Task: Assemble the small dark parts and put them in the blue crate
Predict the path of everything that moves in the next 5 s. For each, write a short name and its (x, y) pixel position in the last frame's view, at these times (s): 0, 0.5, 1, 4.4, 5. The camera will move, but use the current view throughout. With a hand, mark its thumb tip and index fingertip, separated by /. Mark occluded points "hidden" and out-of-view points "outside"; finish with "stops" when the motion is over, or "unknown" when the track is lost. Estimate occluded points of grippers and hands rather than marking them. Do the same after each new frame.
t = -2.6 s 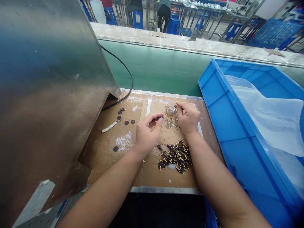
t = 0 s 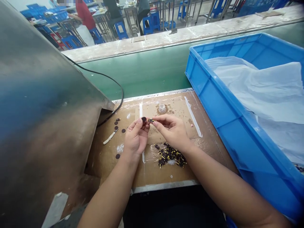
left hand: (143, 120)/(143, 120) (144, 121)/(144, 121) (149, 124)/(148, 120) outside unknown
right hand: (153, 125)/(152, 120) (152, 126)/(150, 122) (154, 125)/(150, 122) (145, 151)/(146, 146) (169, 99)/(172, 94)

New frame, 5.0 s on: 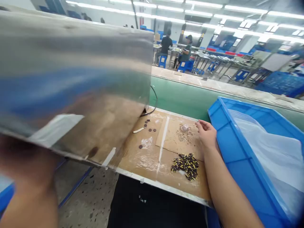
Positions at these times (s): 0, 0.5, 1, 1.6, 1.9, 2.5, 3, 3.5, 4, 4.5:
small black and yellow part: hidden (191, 124) (189, 123) (189, 123) (193, 124) (190, 131) (189, 132) (190, 133) (189, 131) (187, 130)
right hand: (197, 123)/(199, 120) (192, 124)/(191, 123) (190, 124)/(189, 122) (191, 124)/(188, 122) (195, 125)/(193, 123) (193, 130)/(191, 130) (192, 131)/(190, 131) (193, 131)/(192, 132) (193, 130)/(191, 131) (188, 134)/(188, 131)

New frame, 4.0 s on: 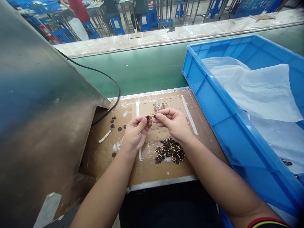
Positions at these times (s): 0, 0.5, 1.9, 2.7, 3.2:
small black and yellow part: (154, 116) (149, 117) (148, 119) (150, 118) (151, 116)
right hand: (157, 114)/(158, 114) (151, 122)/(152, 117) (152, 124)/(149, 119) (154, 122)/(149, 120) (157, 120)/(151, 118)

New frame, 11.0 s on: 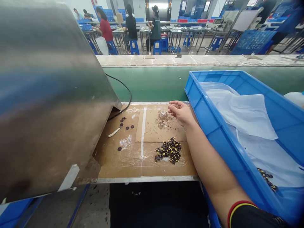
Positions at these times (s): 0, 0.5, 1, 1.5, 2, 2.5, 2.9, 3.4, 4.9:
small black and yellow part: hidden (166, 106) (164, 107) (163, 108) (163, 109) (164, 106) (158, 117) (160, 117) (161, 114)
right hand: (168, 105)/(169, 104) (167, 107)/(165, 105) (166, 108)/(163, 107) (165, 109)/(162, 107) (164, 109)/(161, 107) (166, 107)/(165, 105) (160, 116)/(160, 115) stops

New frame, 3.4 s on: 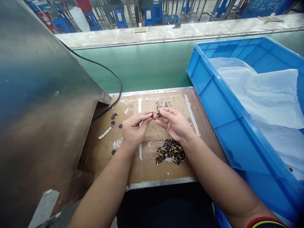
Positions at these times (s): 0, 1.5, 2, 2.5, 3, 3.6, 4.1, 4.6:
dark round disc: (152, 113) (153, 113) (146, 115) (145, 116) (145, 117) (148, 117) (150, 116) (152, 116)
small black and yellow part: (158, 113) (159, 111) (157, 113) (151, 116) (148, 116) (149, 117) (151, 116) (154, 115)
left hand: (152, 120)/(153, 116) (153, 115)/(151, 114) (146, 117)/(144, 116) (144, 117)/(143, 116) (145, 118)/(143, 116) (148, 118)/(146, 116) (151, 120)/(149, 115) (154, 120)/(153, 114)
right hand: (160, 110)/(161, 111) (161, 114)/(160, 110) (161, 113)/(159, 112) (155, 120)/(152, 116) (153, 122)/(150, 116) (156, 121)/(150, 118) (157, 120)/(150, 118) (159, 116)/(155, 117)

